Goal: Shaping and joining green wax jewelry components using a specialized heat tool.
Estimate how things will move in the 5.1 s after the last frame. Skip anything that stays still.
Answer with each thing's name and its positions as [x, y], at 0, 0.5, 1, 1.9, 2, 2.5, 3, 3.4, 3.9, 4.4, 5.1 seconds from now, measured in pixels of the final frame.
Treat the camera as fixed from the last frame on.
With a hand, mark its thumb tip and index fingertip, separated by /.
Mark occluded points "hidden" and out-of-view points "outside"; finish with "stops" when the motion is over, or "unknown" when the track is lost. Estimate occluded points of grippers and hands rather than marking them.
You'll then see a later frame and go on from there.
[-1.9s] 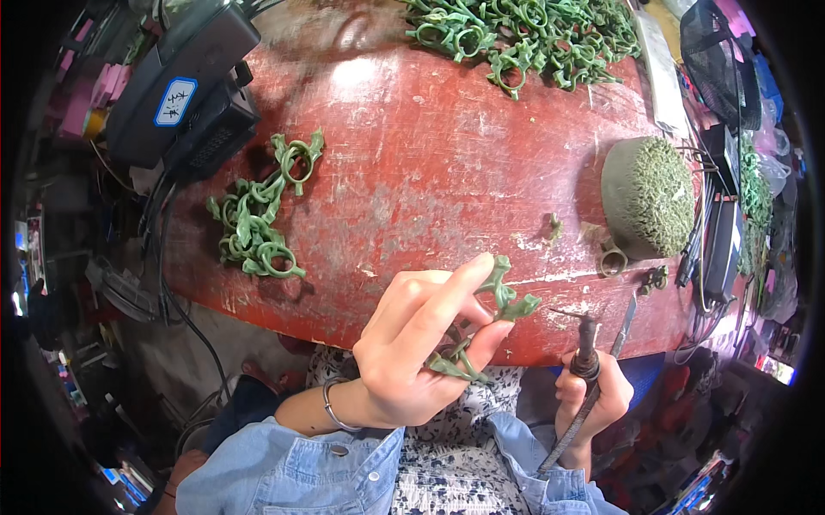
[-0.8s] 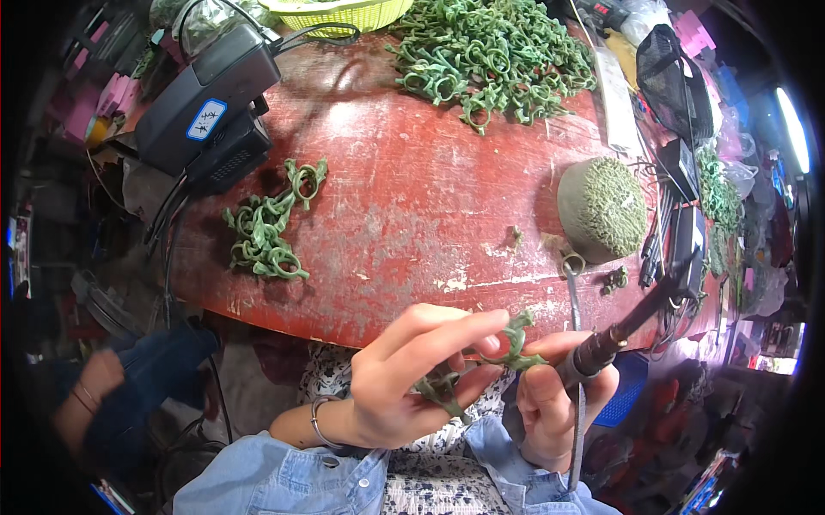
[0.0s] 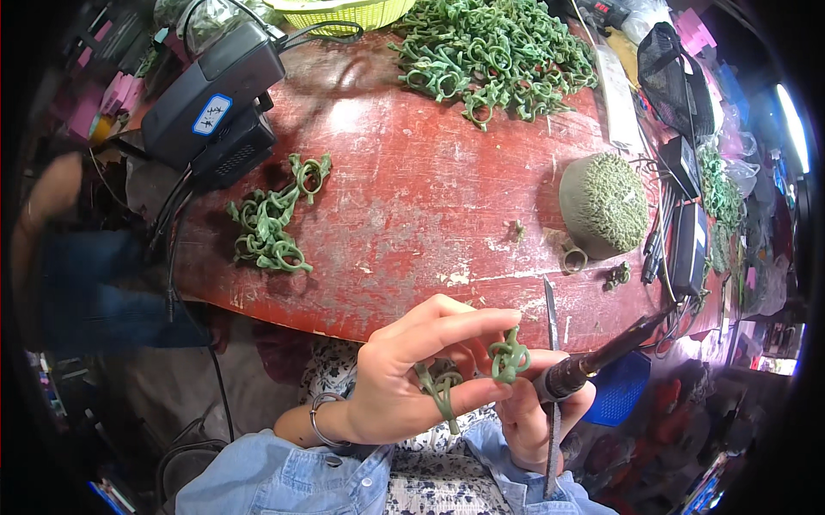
black heat pen: [580, 367] [557, 367] [603, 335] [643, 407] [643, 417] [635, 414] [627, 408] [633, 397] [659, 342] [614, 303] [612, 308]
flat metal blade: [556, 389] [546, 391] [587, 359] [606, 373] [616, 390] [614, 388] [606, 385] [593, 366] [657, 357] [615, 346] [615, 348]
green wax ring piece: [508, 357] [508, 343] [511, 338] [509, 344] [508, 345] [506, 341] [518, 339] [517, 340] [510, 328] [508, 315] [505, 314]
green wax ring piece: [441, 389] [450, 385] [449, 380] [445, 380] [445, 380] [451, 382] [461, 384] [457, 385] [448, 376] [441, 357] [443, 355]
left hand: [506, 398]/[502, 317] [510, 377]/[507, 308] [513, 362]/[510, 305] [498, 372]/[512, 313] [499, 374]/[511, 316] [502, 375]/[499, 323] [514, 373]/[503, 320] [514, 371]/[497, 313] [500, 349]/[499, 321] [494, 329]/[501, 304] [497, 341]/[500, 308]
right hand: [505, 382]/[515, 357] [494, 375]/[510, 352] [562, 351]/[551, 332] [605, 390]/[603, 363] [581, 409]/[589, 373] [603, 387]/[590, 360] [588, 383]/[578, 358] [602, 363]/[591, 343] [628, 333]/[639, 327] [603, 319]/[618, 310] [601, 318]/[610, 312]

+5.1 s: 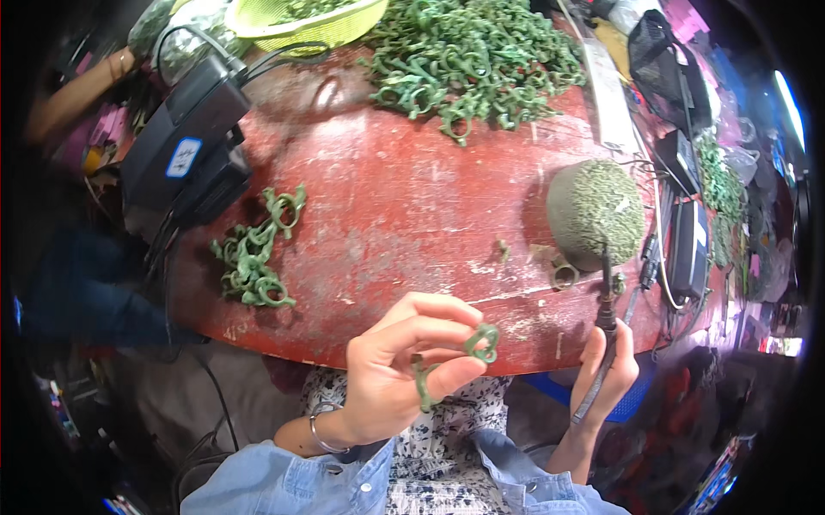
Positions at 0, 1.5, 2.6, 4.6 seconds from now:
black heat pen: [606, 317] [600, 311] [535, 366] [535, 365]
flat metal blade: [610, 358] [604, 356] [552, 389] [552, 390]
green wax ring piece: [483, 342] [475, 336] [481, 321] [481, 319]
green wax ring piece: [421, 385] [420, 373] [432, 369] [433, 369]
left hand: [477, 369]/[478, 338] [474, 358]/[463, 350] [477, 334]/[483, 303] [468, 328]/[484, 304]
right hand: [594, 328]/[604, 321] [586, 328]/[595, 323] [521, 383]/[531, 370] [518, 381]/[531, 370]

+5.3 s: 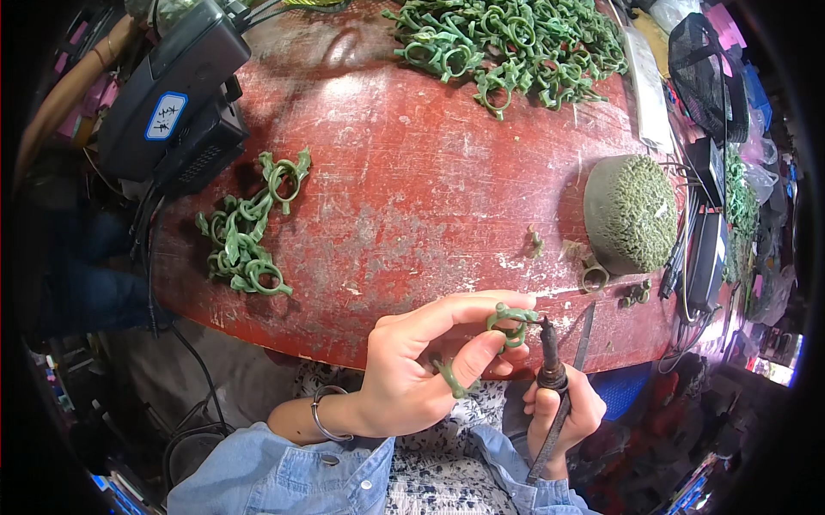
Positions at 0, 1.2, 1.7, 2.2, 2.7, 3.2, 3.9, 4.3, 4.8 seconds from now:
black heat pen: [550, 368] [623, 307] [501, 95] [478, 133] [461, 159] [508, 207] [627, 364] [628, 356] [674, 424]
flat metal blade: [566, 397] [612, 384] [538, 139] [516, 171] [505, 202] [546, 255] [607, 389] [605, 370] [631, 390]
green wax ring piece: [511, 324] [467, 333] [391, 325] [358, 334] [362, 318] [358, 314] [436, 362] [457, 368] [461, 389]
green wax ring piece: [451, 377] [404, 374] [346, 378] [368, 368] [386, 349] [379, 353] [437, 400] [448, 414] [458, 429]
green wax ring piece: [492, 94] [492, 94] [473, 127] [454, 162] [450, 167] [473, 208] [525, 346] [533, 353] [528, 377]
left hand: [497, 336]/[512, 302] [460, 344]/[464, 331] [399, 347]/[402, 321] [423, 347]/[419, 325] [432, 307]/[424, 292] [429, 310]/[423, 261] [518, 394]/[515, 301] [535, 400]/[535, 301] [539, 414]/[546, 346]
right hand: [540, 391]/[549, 371] [570, 330]/[595, 320] [505, 139]/[498, 125] [476, 172]/[488, 147] [463, 200]/[472, 181] [471, 254]/[490, 243] [573, 391]/[557, 390] [574, 362]/[570, 329] [641, 393]/[613, 365]

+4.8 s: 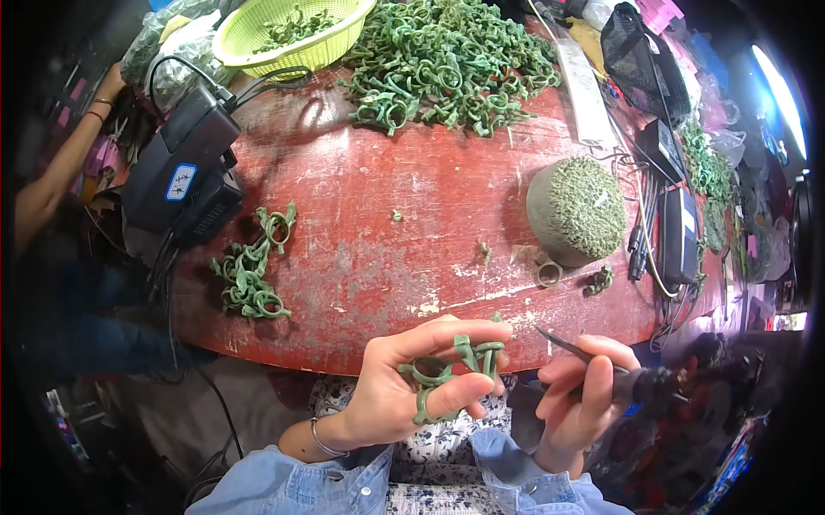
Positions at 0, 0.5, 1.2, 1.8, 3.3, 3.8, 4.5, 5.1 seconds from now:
black heat pen: [651, 385] [612, 431] [608, 436] [611, 431] [610, 437] [622, 407] [627, 401] [627, 388]
flat metal blade: [596, 360] [560, 389] [559, 392] [560, 384] [550, 392] [573, 376] [592, 381] [604, 368]
green wax ring piece: [425, 370] [431, 378] [432, 380] [429, 378] [428, 378] [431, 375] [420, 363] [437, 385]
green wax ring piece: [428, 404] [442, 405] [445, 407] [439, 406] [434, 409] [439, 413] [447, 408] [451, 408]
green wax ring piece: [478, 353] [481, 364] [479, 370] [475, 366] [472, 359] [472, 369] [482, 366] [484, 361]
left hand: [492, 383]/[498, 330] [501, 392]/[503, 335] [503, 395]/[501, 339] [490, 388]/[495, 330] [495, 391]/[476, 301] [496, 391]/[479, 321] [483, 376]/[489, 340] [486, 379]/[480, 330]
right hand: [604, 361]/[575, 342] [555, 400]/[542, 361] [563, 405]/[553, 367] [568, 393]/[556, 360] [563, 396]/[550, 363] [585, 374]/[564, 358] [591, 372]/[564, 365] [598, 363]/[568, 368]

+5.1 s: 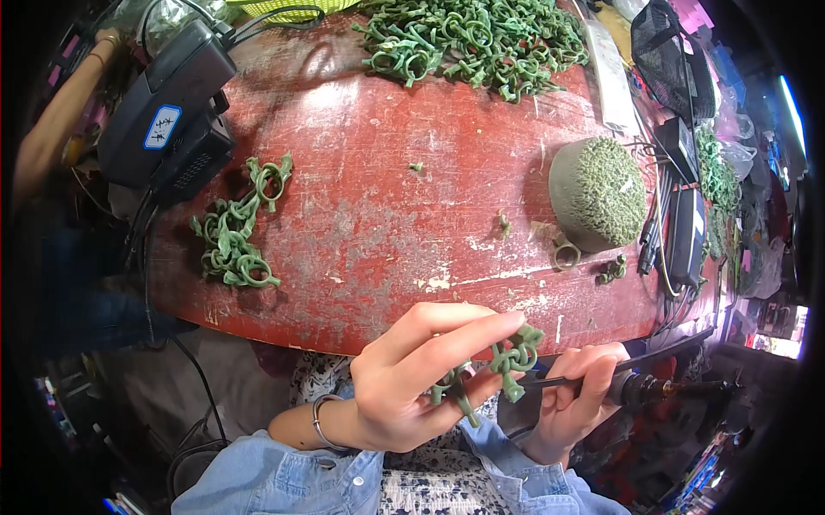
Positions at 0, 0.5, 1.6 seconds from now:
black heat pen: [639, 389] [643, 382] [541, 360]
flat metal blade: [619, 366] [618, 364] [567, 366]
green wax ring piece: [447, 377] [442, 378] [414, 333]
green wax ring piece: [463, 403] [465, 405] [424, 366]
green wax ring piece: [514, 358] [522, 365] [476, 316]
left hand: [499, 371]/[503, 318] [499, 376]/[518, 328] [463, 334]/[458, 291]
right hand: [615, 360]/[580, 362] [621, 355]/[590, 359] [516, 375]/[537, 354]

